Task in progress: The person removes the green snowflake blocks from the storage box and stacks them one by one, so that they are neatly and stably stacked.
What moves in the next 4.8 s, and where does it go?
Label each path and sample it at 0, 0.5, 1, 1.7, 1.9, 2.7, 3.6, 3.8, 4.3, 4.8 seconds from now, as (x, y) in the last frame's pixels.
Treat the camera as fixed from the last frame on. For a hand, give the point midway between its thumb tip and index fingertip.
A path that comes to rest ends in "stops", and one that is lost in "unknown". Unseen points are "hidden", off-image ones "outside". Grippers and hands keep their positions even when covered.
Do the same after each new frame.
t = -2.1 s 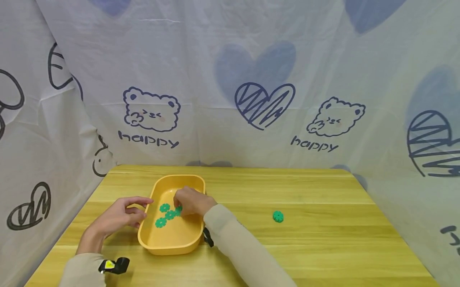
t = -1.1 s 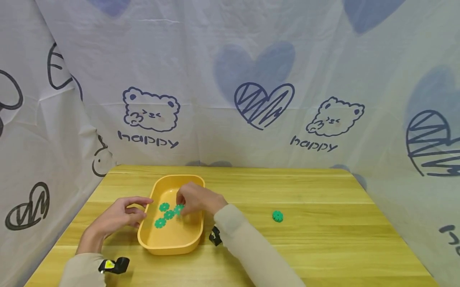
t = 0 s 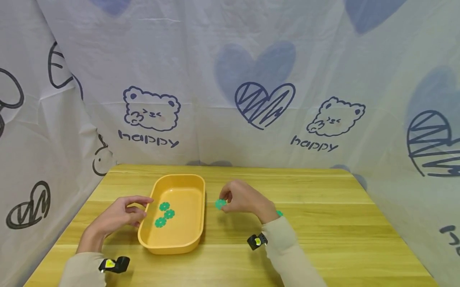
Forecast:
green snowflake block: (221, 204) (251, 206) (271, 210) (277, 213) stops
right hand: (220, 202) (248, 204) (267, 208) (274, 210) (274, 210) (274, 211) (274, 211) (273, 208) (243, 203) (205, 199)

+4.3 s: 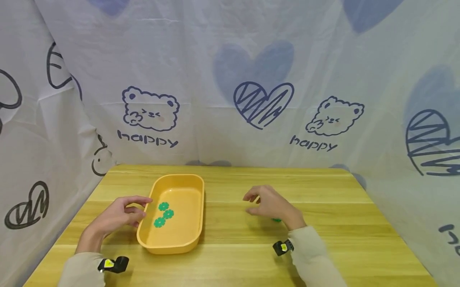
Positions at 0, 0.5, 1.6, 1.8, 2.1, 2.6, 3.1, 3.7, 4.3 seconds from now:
green snowflake block: (168, 214) (168, 214) (169, 214) (169, 214) (169, 217) (170, 219) (174, 215) (199, 206) (229, 204)
right hand: (242, 203) (204, 199) (171, 213) (171, 214) (170, 214) (172, 215) (176, 212) (199, 203) (227, 202)

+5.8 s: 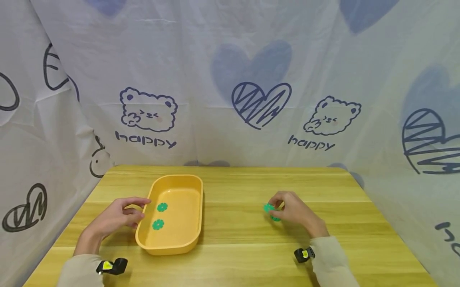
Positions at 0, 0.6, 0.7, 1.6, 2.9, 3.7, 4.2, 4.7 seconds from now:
right hand: (265, 206) (272, 207) (272, 207) (272, 209) (267, 204) (201, 201) (174, 212) (162, 222)

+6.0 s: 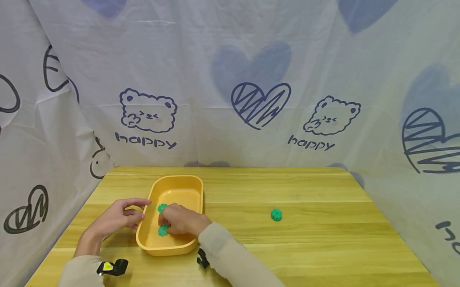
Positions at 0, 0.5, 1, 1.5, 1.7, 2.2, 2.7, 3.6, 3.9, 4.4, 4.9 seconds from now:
green snowflake block: (163, 230) (165, 232) (168, 227) (185, 217) (201, 212) (230, 206) (249, 208) (271, 208) (275, 209) (276, 211) (276, 212)
right hand: (165, 224) (167, 226) (172, 222) (187, 212) (201, 209) (229, 203) (247, 204) (269, 205) (272, 206) stops

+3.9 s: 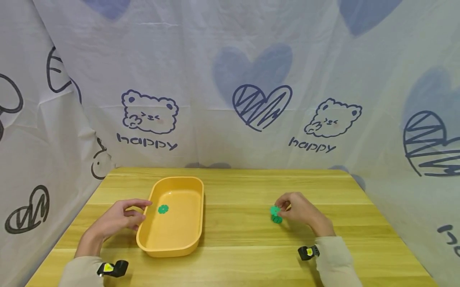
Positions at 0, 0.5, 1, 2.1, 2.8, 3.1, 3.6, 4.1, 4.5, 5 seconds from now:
green snowflake block: (163, 210) (163, 210) (163, 210) (163, 210) (163, 210) (163, 210) (163, 210) (163, 210) (164, 211) (168, 220)
right hand: (273, 207) (275, 209) (274, 210) (265, 204) (213, 197) (197, 197) (176, 205) (167, 211) (168, 214) (170, 215)

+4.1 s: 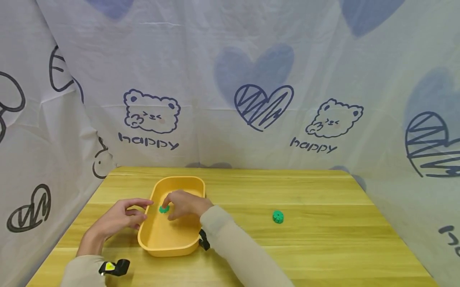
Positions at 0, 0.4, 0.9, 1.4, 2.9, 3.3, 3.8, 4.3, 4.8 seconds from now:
green snowflake block: (165, 209) (165, 211) (169, 219) (168, 225) (195, 209) (213, 207) (236, 207) (260, 208) (275, 210)
right hand: (168, 210) (170, 213) (171, 214) (170, 221) (198, 207) (214, 204) (235, 204) (258, 207) (271, 207)

